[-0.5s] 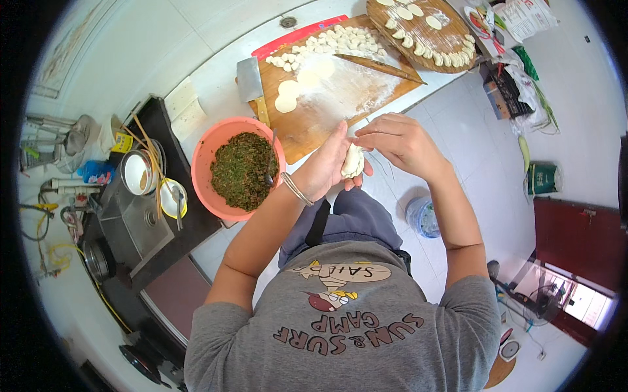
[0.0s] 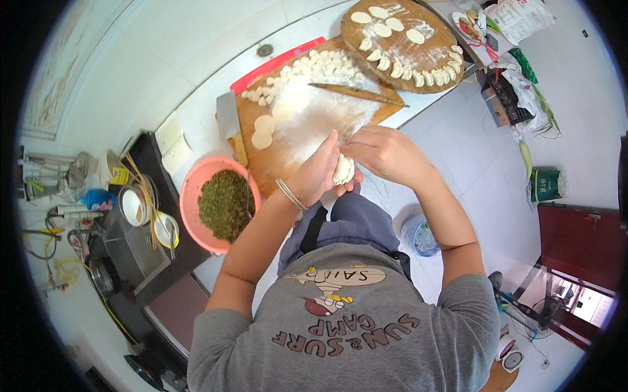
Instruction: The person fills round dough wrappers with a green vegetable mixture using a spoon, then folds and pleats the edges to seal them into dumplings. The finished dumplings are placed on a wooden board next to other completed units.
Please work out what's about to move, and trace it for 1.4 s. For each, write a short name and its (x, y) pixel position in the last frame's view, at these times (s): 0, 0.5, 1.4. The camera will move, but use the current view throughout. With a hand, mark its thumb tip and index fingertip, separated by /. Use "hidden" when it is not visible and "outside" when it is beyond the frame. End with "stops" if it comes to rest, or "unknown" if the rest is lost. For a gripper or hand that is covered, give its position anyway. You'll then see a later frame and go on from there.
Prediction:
pleated dumpling: (343, 170) (365, 68) hidden
left hand: (331, 127)/(363, 160) (366, 59)/(368, 64) (361, 32)/(350, 30)
right hand: (356, 157)/(349, 150) (408, 71)/(406, 65) (406, 52)/(405, 50)

